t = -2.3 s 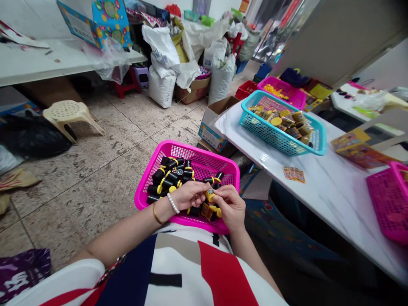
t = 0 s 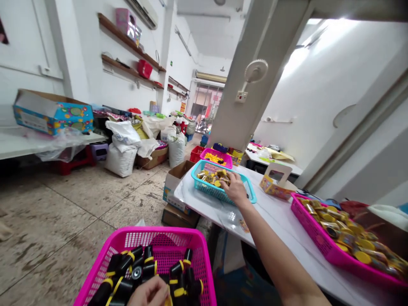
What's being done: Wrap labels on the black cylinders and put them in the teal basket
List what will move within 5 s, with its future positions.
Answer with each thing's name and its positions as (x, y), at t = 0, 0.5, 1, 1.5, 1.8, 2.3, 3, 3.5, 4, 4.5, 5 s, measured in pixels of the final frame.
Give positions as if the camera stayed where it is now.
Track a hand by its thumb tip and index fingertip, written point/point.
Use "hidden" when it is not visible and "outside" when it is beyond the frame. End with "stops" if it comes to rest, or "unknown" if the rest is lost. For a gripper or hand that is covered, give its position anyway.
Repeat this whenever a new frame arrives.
yellow printed label: (168, 297) (168, 297) (168, 297) (168, 297) (168, 297) (175, 286) (169, 278) (176, 270) (169, 279) (170, 281) (165, 278)
right hand: (222, 179)/(224, 172) (209, 172)/(213, 176) (200, 243)/(197, 240) (173, 291)/(168, 281) (171, 288)/(170, 292) (177, 271)/(176, 281) (174, 272)/(171, 269) (177, 266)/(175, 280) (173, 275)/(173, 291) (174, 279)/(174, 292) (170, 281)/(169, 295)

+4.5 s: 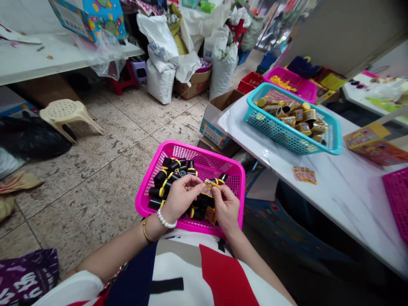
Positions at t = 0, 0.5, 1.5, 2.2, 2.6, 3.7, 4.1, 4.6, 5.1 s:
black cylinder with yellow cap: hidden hidden (225, 180) (215, 180) (210, 181) (201, 186) (205, 185) stops
yellow printed label: (208, 188) (205, 185) (201, 179) (201, 180) (200, 181) (199, 183) (204, 184) (205, 186) (208, 184)
left hand: (206, 184)/(203, 186) (209, 190)/(206, 189) (198, 178)/(199, 178) (199, 178)/(201, 177) (199, 179)/(199, 180) (208, 184)/(206, 181) (210, 186)/(210, 181) (209, 177)/(206, 181) (207, 177)/(206, 186)
right hand: (214, 188)/(212, 195) (210, 189)/(208, 196) (226, 183)/(226, 175) (217, 183)/(217, 177) (212, 184)/(216, 180) (208, 194)/(208, 182) (210, 193)/(211, 183) (209, 185)/(210, 182) (206, 194)/(207, 179)

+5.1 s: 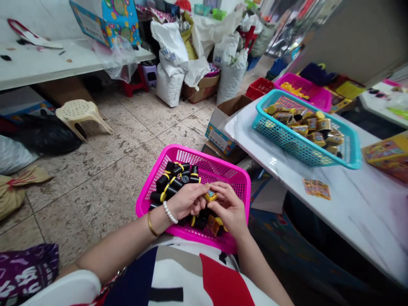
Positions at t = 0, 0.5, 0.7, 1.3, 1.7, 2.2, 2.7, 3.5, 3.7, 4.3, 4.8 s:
yellow printed label: (213, 226) (213, 226) (213, 226) (215, 215) (216, 208) (211, 197) (213, 202) (213, 197) (208, 195) (203, 190) (202, 189)
left hand: (209, 187)/(208, 197) (206, 191)/(206, 193) (198, 183)/(199, 186) (203, 187)/(202, 190) (215, 203)/(212, 204) (205, 206)/(210, 202) (204, 194)/(205, 195) (211, 201)/(212, 200) (209, 198)/(209, 198) (203, 188)/(202, 191) (202, 188)/(202, 188)
right hand: (207, 206)/(210, 190) (285, 145)/(296, 135) (235, 188)/(231, 186) (210, 224)/(213, 226) (218, 206)/(223, 196) (226, 198)/(215, 199) (220, 199)/(219, 208) (215, 204)/(213, 204) (214, 201)/(212, 202) (219, 203)/(222, 197) (223, 200)/(222, 191)

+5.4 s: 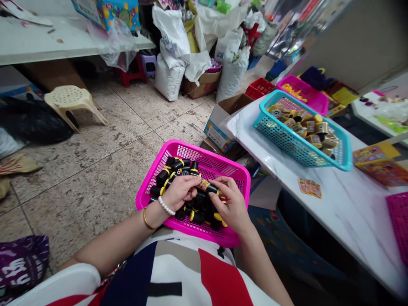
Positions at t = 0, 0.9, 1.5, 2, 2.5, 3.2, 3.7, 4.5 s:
black cylinder with yellow cap: (213, 190) (215, 185) (227, 174) (279, 168) (275, 182) (233, 183) (221, 187) (222, 191)
yellow printed label: (204, 184) (203, 180) (216, 168) (262, 154) (261, 169) (230, 181) (219, 185) (221, 190)
left hand: (204, 179)/(203, 185) (201, 177)/(200, 179) (217, 164)/(213, 167) (265, 145)/(260, 152) (265, 162)/(257, 166) (239, 187)/(235, 180) (226, 188)/(224, 184) (226, 179)/(221, 186)
right hand: (214, 192)/(210, 180) (216, 188)/(219, 180) (229, 178)/(231, 167) (277, 175)/(285, 166) (272, 190)/(278, 178) (239, 195)/(245, 182) (227, 194)/(228, 187) (227, 192)/(228, 190)

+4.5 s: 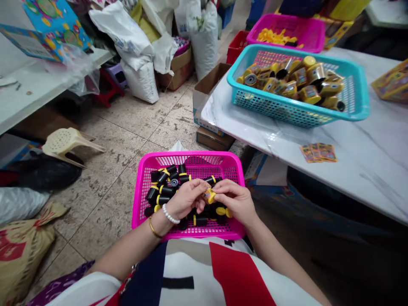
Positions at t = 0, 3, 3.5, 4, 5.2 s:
yellow printed label: (310, 154) (309, 153) (311, 155) (315, 152) (206, 203)
small stack of yellow printed labels: (315, 153) (318, 151) (314, 152) (318, 150) (200, 217)
right hand: (214, 196)/(214, 193) (322, 150)/(326, 146) (315, 151)/(332, 150) (314, 151)/(325, 153) (212, 201)/(206, 198)

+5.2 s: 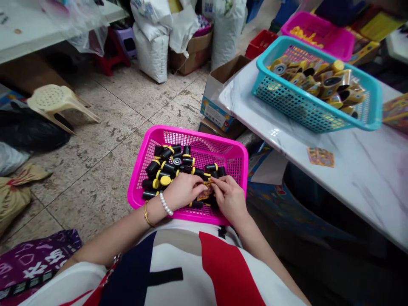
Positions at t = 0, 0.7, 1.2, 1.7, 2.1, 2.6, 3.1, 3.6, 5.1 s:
black cylinder with yellow cap: hidden hidden hidden hidden hidden hidden (211, 167) (207, 168) (205, 174)
yellow printed label: (208, 184) (211, 183) (208, 178) (205, 173) (200, 171) (194, 168) (192, 164) (193, 165) (200, 173)
left hand: (205, 185)/(204, 187) (209, 185)/(207, 188) (199, 171)/(202, 177) (203, 176)/(203, 178) (198, 170)/(198, 174) (192, 164)/(191, 165) (191, 163)/(192, 164) (192, 162)/(191, 164) (201, 174)/(201, 171)
right hand: (215, 183)/(208, 179) (219, 179)/(218, 185) (217, 171)/(215, 182) (207, 178)/(207, 183) (203, 174)/(202, 178) (214, 165)/(210, 162) (213, 169)/(210, 165) (208, 170)/(203, 160) (212, 181)/(211, 167)

